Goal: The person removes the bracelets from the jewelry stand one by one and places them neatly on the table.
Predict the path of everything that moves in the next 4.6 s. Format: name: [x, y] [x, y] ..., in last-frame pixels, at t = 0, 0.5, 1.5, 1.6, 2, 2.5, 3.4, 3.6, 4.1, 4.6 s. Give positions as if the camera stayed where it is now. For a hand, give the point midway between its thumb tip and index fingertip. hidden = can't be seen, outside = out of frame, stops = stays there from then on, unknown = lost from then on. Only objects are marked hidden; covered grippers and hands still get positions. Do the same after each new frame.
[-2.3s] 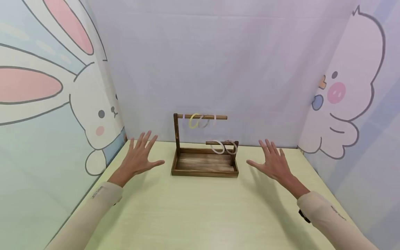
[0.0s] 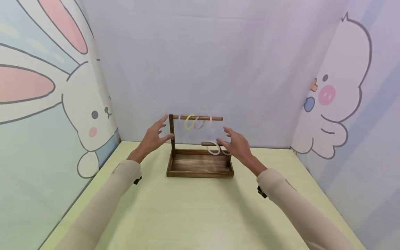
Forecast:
pale pink-white bangle: [211, 122] [211, 122] [211, 122] [211, 122] [211, 122] [211, 122] [213, 122] [214, 122] [218, 123] [220, 124]
right hand: [220, 134] [215, 132] [211, 128] [211, 127] [209, 126] [210, 127] [215, 124] [216, 124] [220, 124] [223, 123]

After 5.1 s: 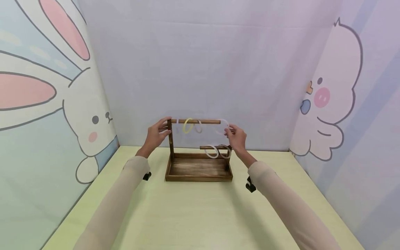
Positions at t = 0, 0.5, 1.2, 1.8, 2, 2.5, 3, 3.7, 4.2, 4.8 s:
pale pink-white bangle: [223, 126] [227, 127] [225, 133] [207, 142] [202, 145] [194, 154] [184, 164] [176, 176] [172, 183] [171, 187]
right hand: [227, 127] [232, 127] [231, 132] [215, 140] [209, 143] [201, 152] [190, 162] [181, 174] [177, 181] [174, 185]

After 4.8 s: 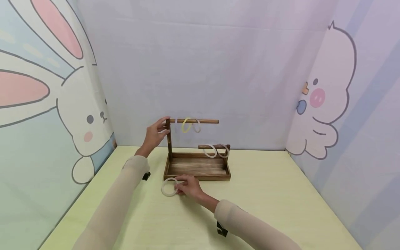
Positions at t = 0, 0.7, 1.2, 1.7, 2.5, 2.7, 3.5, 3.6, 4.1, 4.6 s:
right hand: [174, 185] [175, 187] [176, 187] [177, 187] [186, 180] [188, 177] [195, 166] [196, 164] [200, 153] [202, 146]

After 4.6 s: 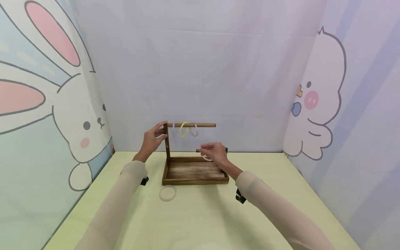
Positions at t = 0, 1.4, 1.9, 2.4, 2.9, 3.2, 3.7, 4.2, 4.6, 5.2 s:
translucent grayish-pink bangle: [194, 130] [194, 130] [194, 130] [195, 130] [195, 130] [194, 130] [195, 130] [200, 131] [204, 130] [209, 130]
right hand: [200, 149] [198, 137] [197, 134] [195, 133] [196, 132] [196, 131] [198, 132] [204, 132] [207, 132] [213, 131]

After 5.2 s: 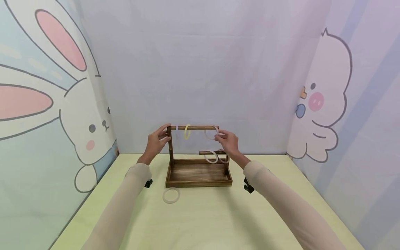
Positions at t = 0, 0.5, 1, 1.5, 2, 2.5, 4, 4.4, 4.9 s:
translucent grayish-pink bangle: [212, 133] [216, 133] [218, 133] [220, 134] [218, 137] [214, 140] [194, 169] [191, 179] [190, 187]
right hand: [216, 134] [221, 134] [224, 135] [225, 136] [224, 140] [219, 143] [199, 170] [197, 180] [196, 188]

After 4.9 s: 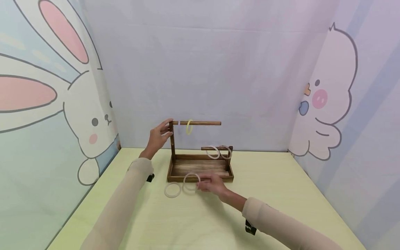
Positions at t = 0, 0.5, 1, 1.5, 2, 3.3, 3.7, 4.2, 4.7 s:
translucent grayish-pink bangle: [192, 182] [190, 186] [189, 188] stops
right hand: [198, 183] [196, 187] [195, 189] [197, 189] [197, 188] [199, 186] [197, 180] [196, 171] [195, 163]

